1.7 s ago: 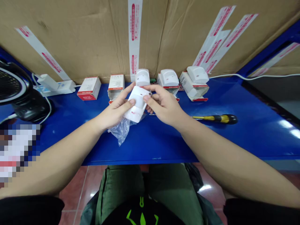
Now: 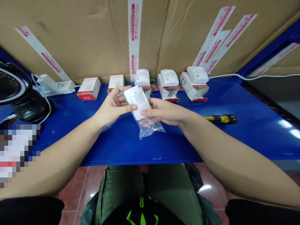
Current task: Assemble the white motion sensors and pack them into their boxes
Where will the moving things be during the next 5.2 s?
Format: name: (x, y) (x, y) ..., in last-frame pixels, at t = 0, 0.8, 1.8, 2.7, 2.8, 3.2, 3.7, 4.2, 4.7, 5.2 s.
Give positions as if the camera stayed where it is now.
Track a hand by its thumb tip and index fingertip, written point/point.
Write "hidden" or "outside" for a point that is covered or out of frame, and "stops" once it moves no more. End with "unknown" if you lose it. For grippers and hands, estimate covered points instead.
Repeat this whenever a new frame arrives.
white motion sensor: (137, 103) (138, 108) (135, 111) (136, 114) (137, 113) (136, 113) (147, 99) (149, 94) (143, 95) (149, 97)
clear plastic bag: (149, 124) (138, 121) (135, 108) (137, 111) (138, 110) (137, 111) (145, 100) (147, 96) (142, 96) (147, 99)
white and red cardboard box: (116, 84) (116, 84) (116, 84) (116, 84) (116, 84) (116, 84) (117, 88) (117, 81) (124, 65) (123, 78)
left hand: (138, 109)/(131, 92) (138, 103)/(134, 99) (142, 111)/(135, 88) (139, 121)/(132, 96) (139, 121)/(131, 96) (138, 115)/(129, 95) (109, 99)/(112, 88) (107, 90)/(110, 80) (117, 93)/(120, 79) (116, 95)/(115, 90)
right hand: (137, 116)/(136, 106) (143, 102)/(144, 94) (146, 92)/(151, 94) (144, 95)/(156, 94) (143, 101)/(149, 92) (139, 101)/(150, 103) (155, 84)/(154, 87) (158, 82)/(153, 78) (147, 89)/(151, 87) (150, 92)/(157, 87)

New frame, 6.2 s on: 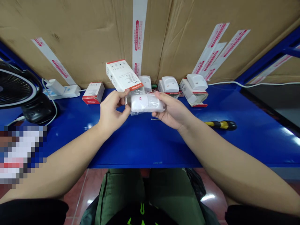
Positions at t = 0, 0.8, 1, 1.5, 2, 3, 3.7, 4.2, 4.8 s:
white motion sensor: (147, 104) (145, 100) (139, 100) (140, 105) hidden hidden hidden hidden hidden
clear plastic bag: (146, 105) (147, 102) (143, 104) (142, 112) hidden hidden hidden hidden hidden
white and red cardboard box: (124, 77) (124, 84) (123, 86) (130, 87) (140, 98) (143, 104) (141, 104) (138, 97) (138, 92)
left hand: (127, 104)/(129, 97) (132, 107)/(130, 103) (130, 106)/(127, 101) (128, 109)/(130, 106) (139, 120)/(145, 120) (134, 107)/(130, 103) (135, 110)/(138, 102) (138, 116)/(142, 107) (135, 109)/(139, 100)
right hand: (150, 91)/(148, 95) (143, 102)/(153, 99) (144, 109)/(144, 98) (146, 113)/(142, 97) (143, 111)/(146, 99) (141, 122)/(136, 106) (144, 106)/(141, 95) (145, 109)/(147, 101) (144, 107)/(147, 106)

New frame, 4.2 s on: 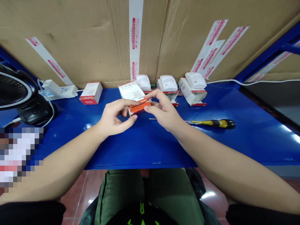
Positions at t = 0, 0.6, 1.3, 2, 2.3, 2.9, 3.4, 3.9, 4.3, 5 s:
white and red cardboard box: (135, 97) (134, 92) (124, 92) (118, 92) (118, 90) (115, 90) (117, 88) stops
white sensor front cover: (143, 82) (143, 82) (143, 82) (143, 82) (143, 82) (139, 82) (138, 88) (135, 120) (141, 119) (142, 118)
white sensor back plate: hidden hidden hidden hidden hidden hidden (140, 92) (136, 124) (141, 123) (142, 122)
yellow and black screwdriver: (209, 123) (209, 123) (209, 123) (209, 123) (209, 123) (209, 123) (209, 123) (209, 123) (221, 121) (224, 119)
left hand: (136, 116)/(139, 107) (133, 109)/(136, 100) (118, 94)/(121, 93) (111, 98)/(114, 98) (111, 96)/(115, 95) (110, 97)/(114, 97) (112, 95)/(113, 88) (134, 130)/(141, 112) (142, 130)/(144, 113) (143, 128)/(143, 114)
right hand: (142, 109)/(144, 101) (141, 107)/(145, 106) (138, 110)/(137, 95) (155, 98)/(156, 98) (153, 96)/(153, 93) (133, 88)/(137, 78) (140, 99)/(142, 89) (148, 127)/(144, 117) (175, 119)/(172, 123) (148, 128)/(142, 108)

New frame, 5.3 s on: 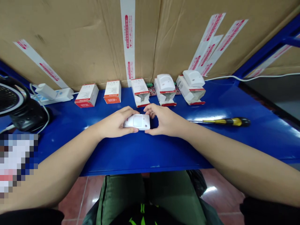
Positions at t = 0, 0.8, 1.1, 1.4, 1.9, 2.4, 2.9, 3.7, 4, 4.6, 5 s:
white sensor front cover: (138, 122) (122, 99) (120, 110) (119, 114) (120, 116) (112, 113) (112, 113) (112, 113) (112, 113) hidden hidden
white sensor back plate: (138, 126) (142, 119) (145, 115) (142, 116) (146, 114) (145, 131) stops
red circuit board: hidden hidden hidden hidden hidden hidden (152, 87) (150, 70) (148, 51) (158, 101) (160, 120)
green and blue battery: (150, 85) (150, 85) (150, 85) (150, 85) (150, 85) (150, 85) (149, 85) (147, 85) (148, 87) (128, 114) (129, 122)
left hand: (138, 131)/(141, 117) (123, 107)/(120, 90) (123, 112)/(119, 101) (120, 120)/(120, 106) (125, 124)/(129, 106) (135, 144)/(140, 129) (137, 143)/(144, 125) (136, 137)/(141, 118) (133, 118)/(129, 96) (124, 112)/(134, 109) (131, 133)/(134, 118)
right hand: (145, 132)/(142, 115) (150, 128)/(143, 114) (153, 124)/(145, 112) (151, 118)/(140, 114) (153, 123)/(146, 108) (153, 123)/(148, 108) (152, 98)/(151, 90) (152, 73)/(151, 72) (150, 54)/(149, 52) (160, 106)/(159, 98) (164, 125)/(157, 117)

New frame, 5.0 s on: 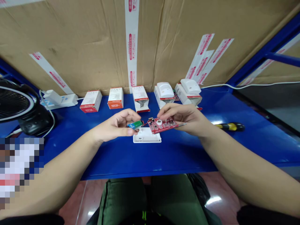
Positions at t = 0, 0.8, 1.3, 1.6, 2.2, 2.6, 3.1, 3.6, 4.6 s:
white sensor back plate: (147, 136) (147, 136) (149, 135) (149, 133) (150, 127) (148, 125) (150, 126) stops
red circuit board: (162, 124) (147, 127) (142, 132) (144, 130) (149, 126) (150, 124) (154, 126) stops
green and blue battery: (135, 125) (133, 126) (129, 130) (132, 130) (134, 126) (136, 127) (140, 128) stops
left hand: (136, 135)/(138, 122) (140, 135)/(140, 121) (135, 138)/(137, 128) (138, 138)/(138, 127) (143, 136)/(144, 119) (144, 134)/(147, 116) (146, 137)/(145, 120) (146, 134)/(144, 122) (145, 134)/(143, 120)
right hand: (167, 129)/(160, 121) (156, 126)/(145, 123) (152, 141)/(145, 122) (151, 137)/(145, 123) (148, 135)/(150, 122) (148, 129)/(151, 119) (150, 121)/(151, 119) (151, 122)/(153, 121) (153, 124)/(151, 124)

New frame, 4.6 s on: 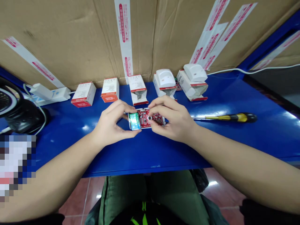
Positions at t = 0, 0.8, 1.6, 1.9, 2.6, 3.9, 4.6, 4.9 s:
white sensor back plate: (147, 120) (146, 120) (147, 118) (147, 117) (145, 119) (139, 136) stops
red circuit board: (151, 119) (151, 118) (151, 117) (151, 116) (150, 118) (143, 135) stops
green and blue battery: (135, 121) (135, 121) (134, 119) (134, 117) (134, 121) (130, 137) stops
left hand: (141, 130)/(137, 115) (141, 130)/(139, 113) (139, 127)/(139, 112) (139, 127)/(139, 112) (136, 117)/(138, 110) (127, 117)/(132, 121) (131, 133)/(132, 133) (134, 146)/(136, 132)
right hand: (150, 119)/(147, 119) (151, 119)/(148, 119) (149, 119)/(153, 113) (149, 119)/(156, 112) (147, 120)/(154, 112) (139, 138)/(136, 128) (142, 116)/(142, 123) (147, 112)/(147, 120)

